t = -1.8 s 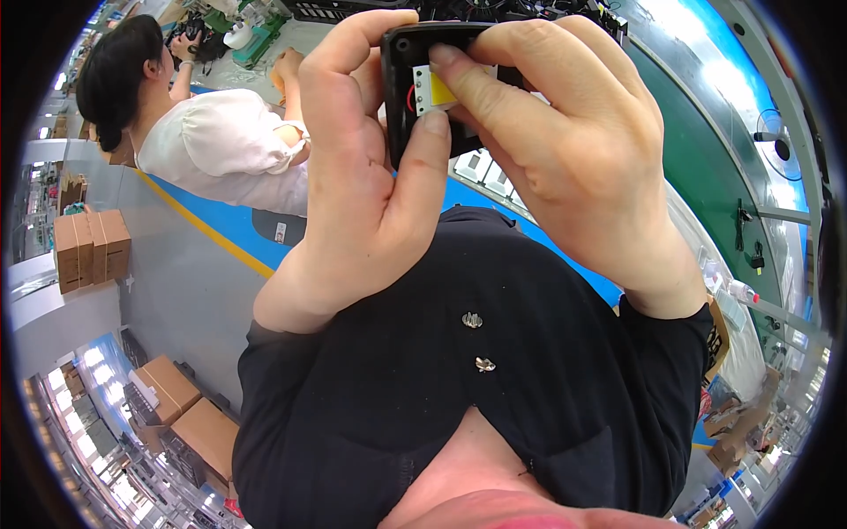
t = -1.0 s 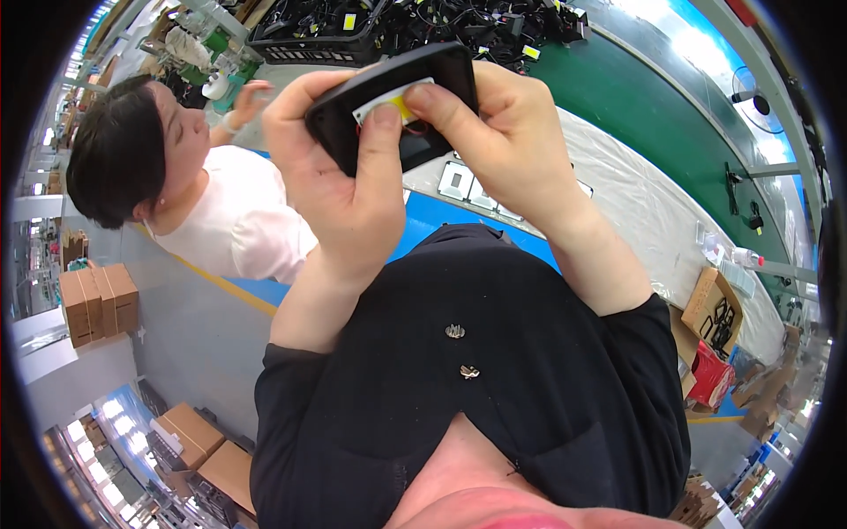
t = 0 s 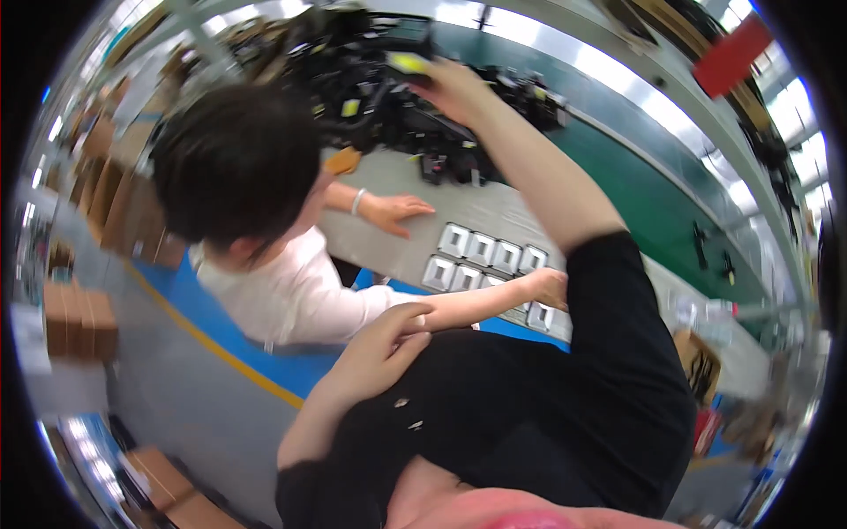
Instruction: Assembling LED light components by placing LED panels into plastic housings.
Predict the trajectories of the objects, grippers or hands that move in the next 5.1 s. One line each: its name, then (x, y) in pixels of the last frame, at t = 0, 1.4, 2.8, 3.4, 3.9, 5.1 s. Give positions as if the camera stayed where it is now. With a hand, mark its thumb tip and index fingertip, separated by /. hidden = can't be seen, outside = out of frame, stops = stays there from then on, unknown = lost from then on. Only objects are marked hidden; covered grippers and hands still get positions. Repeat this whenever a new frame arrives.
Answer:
black lamp housing with wired LED panel and cord: hidden (568, 117) (610, 223) (590, 223) (575, 205) (606, 226)
left hand: (430, 334)/(433, 305) (476, 303)/(477, 288) (600, 228)/(597, 212) (580, 207)/(592, 185) (573, 202)/(572, 194) (597, 241)/(603, 212)
right hand: (432, 76)/(426, 72) (606, 182)/(609, 177) (614, 261)/(621, 249) (614, 221)/(619, 199) (594, 216)/(604, 197) (608, 238)/(614, 224)

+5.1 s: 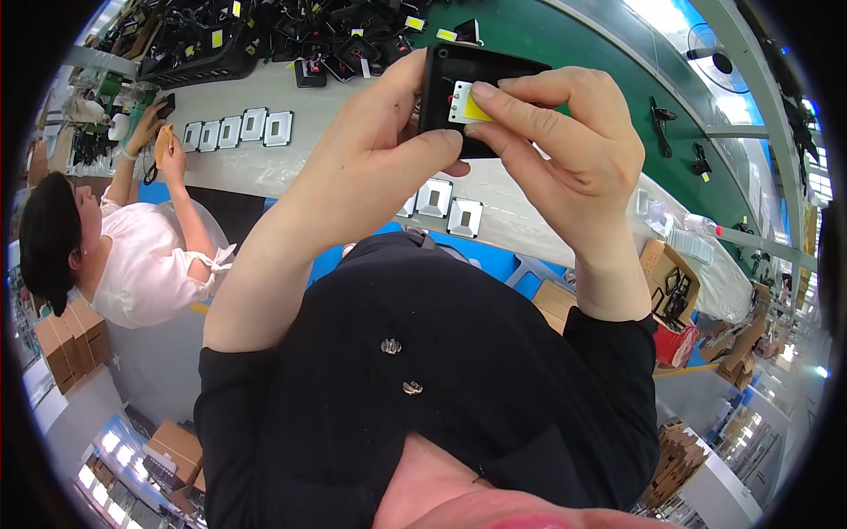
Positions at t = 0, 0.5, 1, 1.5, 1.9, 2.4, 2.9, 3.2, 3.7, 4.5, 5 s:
black lamp housing with wired LED panel and cord: (479, 102) (476, 104) (458, 110) (450, 91) (447, 96) (445, 90) (477, 89) (474, 85) outside outside (130, 11)
black lamp housing with wired LED panel and cord: (467, 32) (467, 32) (467, 32) (467, 32) (467, 32) (467, 32) (467, 32) (467, 32) (439, 29) (427, 28) (441, 45)
left hand: (458, 133)/(476, 77) (455, 146)/(465, 50) (424, 154)/(447, 49) (425, 89)/(437, 40) (442, 86)/(442, 46) (432, 92)/(432, 54) (486, 105)/(498, 46) (496, 88)/(487, 40) outside unknown
right hand: (493, 124)/(491, 95) (486, 123)/(473, 86) (487, 124)/(439, 89) (465, 94)/(460, 74) (456, 95)/(446, 95) (453, 91)/(465, 92) (479, 66)/(472, 43) (473, 65)/(467, 47) (521, 40)/(512, 24) (450, 140)/(453, 130) (516, 161)/(529, 152)

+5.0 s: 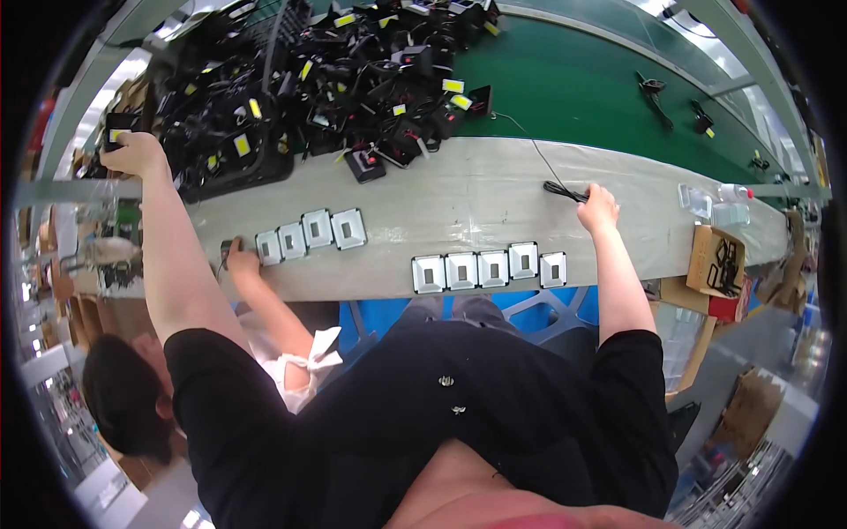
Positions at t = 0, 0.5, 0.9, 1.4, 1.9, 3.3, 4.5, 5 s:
black lamp housing with wired LED panel and cord: (478, 102) (480, 105) (544, 122) (628, 136) (636, 160) (636, 191) (669, 229) (638, 196)
left hand: (123, 123)/(109, 139) (305, 139)/(298, 123) (502, 116)/(499, 104) (653, 159)/(638, 117) (675, 210)/(692, 161) (689, 230)/(677, 179) (704, 324)/(705, 192) (677, 232)/(701, 169)
right hand: (579, 201)/(587, 188) (493, 107)/(497, 100) (580, 111)/(568, 99) (674, 224)/(686, 203) (674, 247)/(663, 234) (698, 253)/(721, 255) (689, 273)/(711, 268) (698, 235)/(679, 186)

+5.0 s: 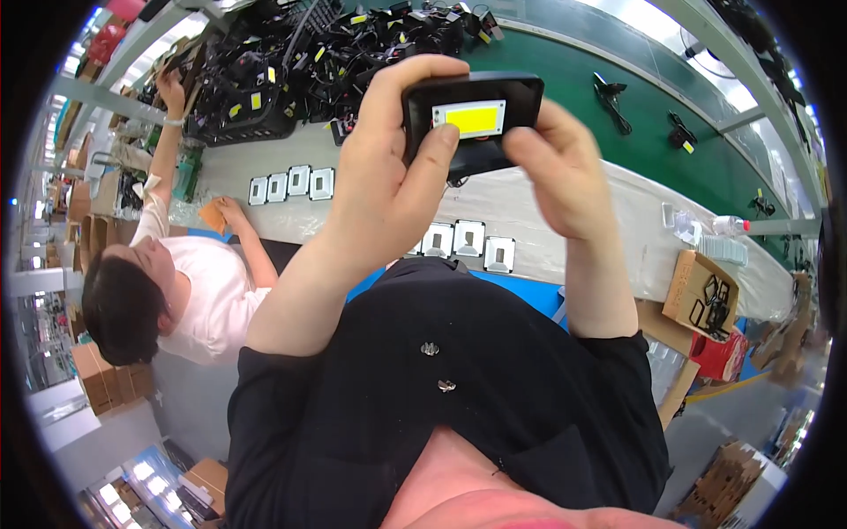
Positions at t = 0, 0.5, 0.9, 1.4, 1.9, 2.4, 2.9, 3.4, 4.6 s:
black lamp housing with wired LED panel and cord: (472, 124) (555, 145) (454, 163) (314, 121) (237, 68) hidden hidden hidden hidden
black lamp housing with wired LED panel and cord: (611, 89) (611, 89) (611, 89) (611, 89) (611, 89) (611, 89) (579, 99) (542, 129) (249, 207)
left hand: (450, 125)/(451, 62) (533, 146)/(558, 119) (418, 158)/(439, 123) (306, 120)/(313, 99) (232, 82)/(218, 74) (284, 202)/(284, 192) (342, 205)/(344, 196) (368, 202)/(373, 193) (255, 205)/(262, 156)
right hand: (503, 138)/(486, 99) (541, 171)/(527, 126) (485, 136)/(483, 144) (396, 85)/(377, 74) (491, 194)/(486, 187) (591, 120)/(612, 108) (570, 135)/(574, 130) (549, 128)/(550, 128) (327, 203)/(283, 184)

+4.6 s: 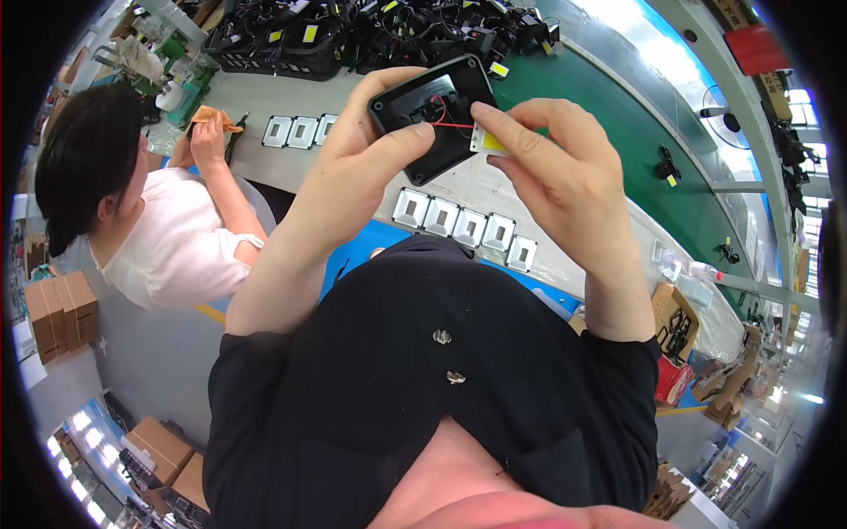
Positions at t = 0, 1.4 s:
black lamp housing with wired LED panel and cord: (434, 119) (392, 179)
left hand: (425, 122)/(427, 72) (401, 222)/(425, 101)
right hand: (510, 157)/(495, 115) (461, 195)/(426, 157)

